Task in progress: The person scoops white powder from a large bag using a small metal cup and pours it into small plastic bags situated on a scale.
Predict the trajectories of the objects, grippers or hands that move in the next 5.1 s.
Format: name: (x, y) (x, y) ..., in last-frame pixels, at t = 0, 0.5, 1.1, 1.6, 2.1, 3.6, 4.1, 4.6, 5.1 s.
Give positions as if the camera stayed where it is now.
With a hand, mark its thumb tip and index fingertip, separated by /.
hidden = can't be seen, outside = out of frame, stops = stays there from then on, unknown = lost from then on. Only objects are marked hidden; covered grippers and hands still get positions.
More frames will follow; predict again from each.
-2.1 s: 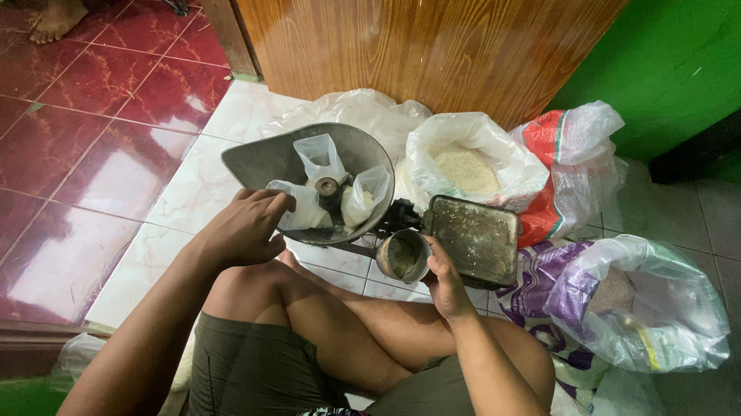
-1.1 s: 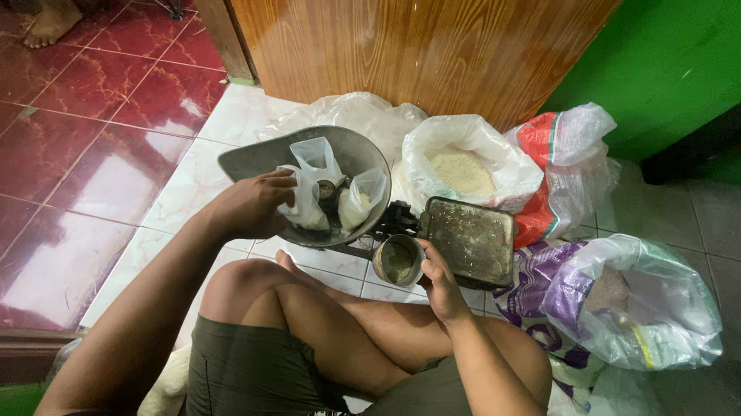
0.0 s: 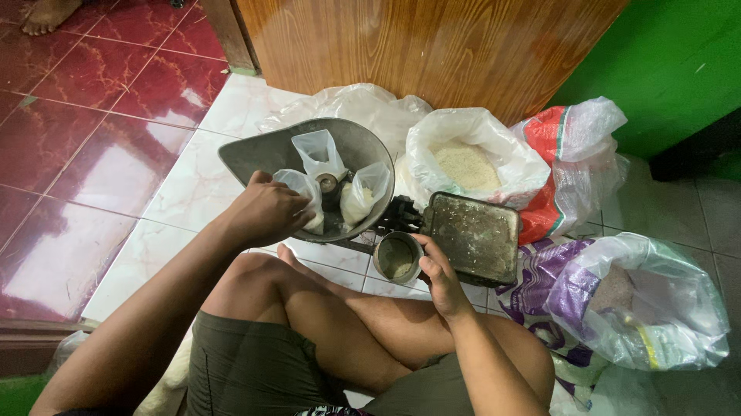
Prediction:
small metal cup: (398, 257) (413, 254) (643, 283) hidden hidden (289, 231) (258, 186) (259, 179) (257, 179)
left hand: (308, 216)/(298, 214) (312, 221)/(301, 197) (271, 228)/(265, 209) (279, 231)/(270, 214) (281, 230)/(273, 214) (302, 251)/(264, 211) (251, 208)/(239, 164) (262, 197)/(233, 148) (262, 191)/(226, 150)
right hand: (426, 254)/(408, 234) (434, 261)/(423, 231) (648, 291)/(678, 281) (585, 283)/(601, 266) (612, 280)/(608, 273) (398, 290)/(381, 276) (376, 310)/(384, 295) (374, 320)/(378, 299) (373, 322)/(377, 301)

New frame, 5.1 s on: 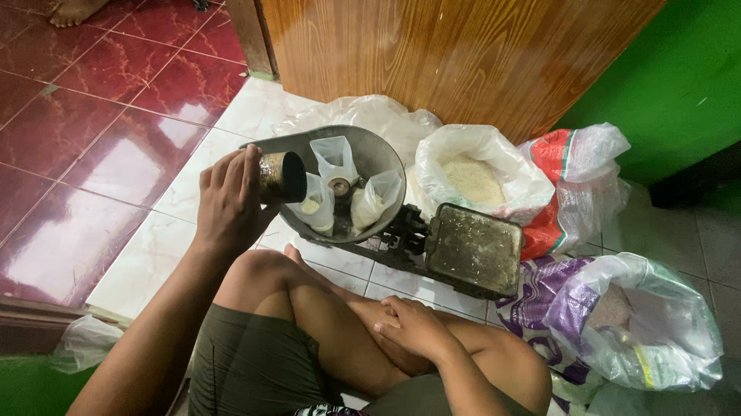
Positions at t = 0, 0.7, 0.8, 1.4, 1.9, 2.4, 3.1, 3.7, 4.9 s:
left hand: (283, 190)/(255, 149) (276, 186)/(282, 157) (273, 185)/(283, 154) (273, 184)/(285, 162) (274, 182)/(287, 156) (274, 183)/(287, 160) stops

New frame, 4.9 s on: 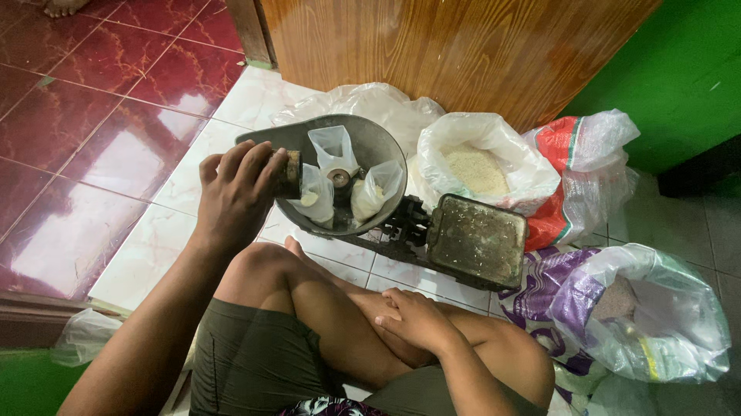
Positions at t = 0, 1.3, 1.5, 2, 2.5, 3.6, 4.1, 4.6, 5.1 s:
small metal cup: (286, 174) (301, 111) (315, 122) (321, 126) (324, 125) (305, 105) (371, 139) (387, 161) (391, 163)
left hand: (272, 175)/(283, 152) (295, 149)/(283, 85) (297, 145)/(315, 98) (306, 132)/(331, 109) (311, 126)/(335, 99) (316, 140)/(274, 63) (360, 173)/(366, 98) (372, 162)/(396, 145) (385, 159)/(407, 154)

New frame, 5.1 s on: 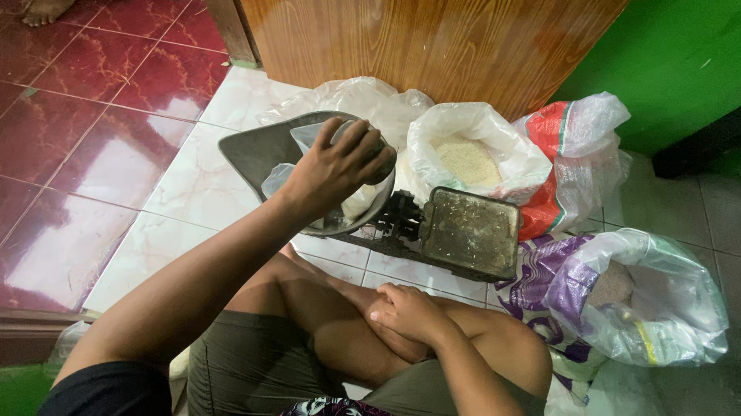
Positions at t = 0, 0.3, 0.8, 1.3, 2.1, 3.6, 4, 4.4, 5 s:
small metal cup: (374, 159) (396, 213) (397, 291) (493, 162) (460, 166) (356, 255) (266, 179) (265, 172) (266, 173)
left hand: (368, 155)/(389, 149) (377, 240)/(383, 183) (386, 319)/(397, 260) (374, 325)/(394, 275) (365, 330)/(388, 295) (367, 282)/(339, 229) (263, 197)/(230, 148) (249, 183)/(250, 144) (247, 184)/(253, 148)
right hand: (375, 315)/(377, 294) (374, 297)/(376, 277) (428, 273)/(397, 253) (504, 157)/(516, 151) (449, 172)/(473, 155) (431, 251)/(406, 247) (418, 253)/(403, 246) (414, 254)/(403, 248) (405, 254)/(401, 249)

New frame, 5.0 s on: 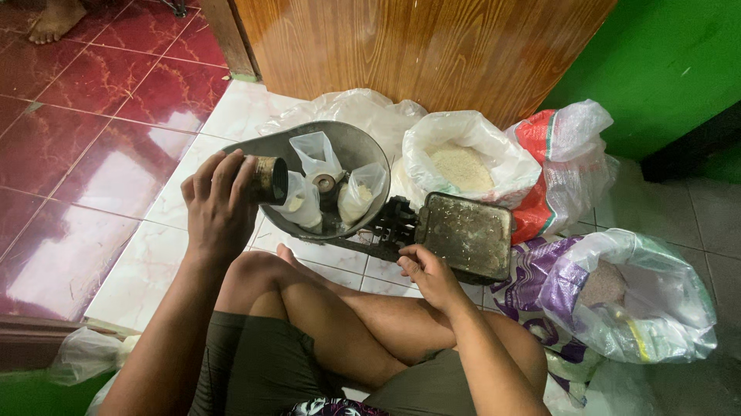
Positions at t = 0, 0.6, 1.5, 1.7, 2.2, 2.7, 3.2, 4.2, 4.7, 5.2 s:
small metal cup: (266, 180) (268, 181) (269, 181) (269, 182) (269, 184) (248, 153) (295, 130) (308, 132) (291, 120) (347, 146)
left hand: (248, 191)/(254, 157) (251, 189)/(261, 159) (251, 190)/(257, 154) (252, 189)/(258, 156) (255, 194)/(262, 162) (269, 180)/(203, 123) (277, 148)/(294, 99) (298, 129)/(313, 108) (292, 149)/(267, 83) (330, 171)/(340, 107)

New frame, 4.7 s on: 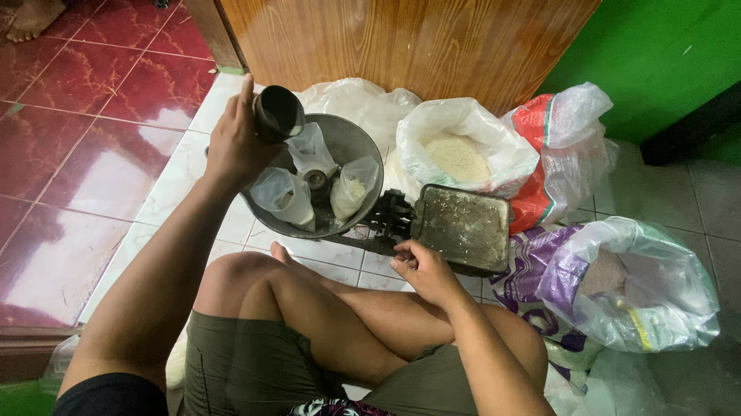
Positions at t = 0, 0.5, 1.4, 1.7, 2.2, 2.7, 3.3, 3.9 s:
small metal cup: (277, 114) (335, 141) (354, 155) (349, 148) (273, 149) (256, 172) stops
left hand: (279, 145)/(248, 76) (319, 167)/(326, 99) (341, 158)/(368, 130) (330, 176)/(344, 112) (277, 184)/(240, 109) (236, 184)/(250, 149) (235, 179)/(256, 155) (247, 179)/(263, 163)

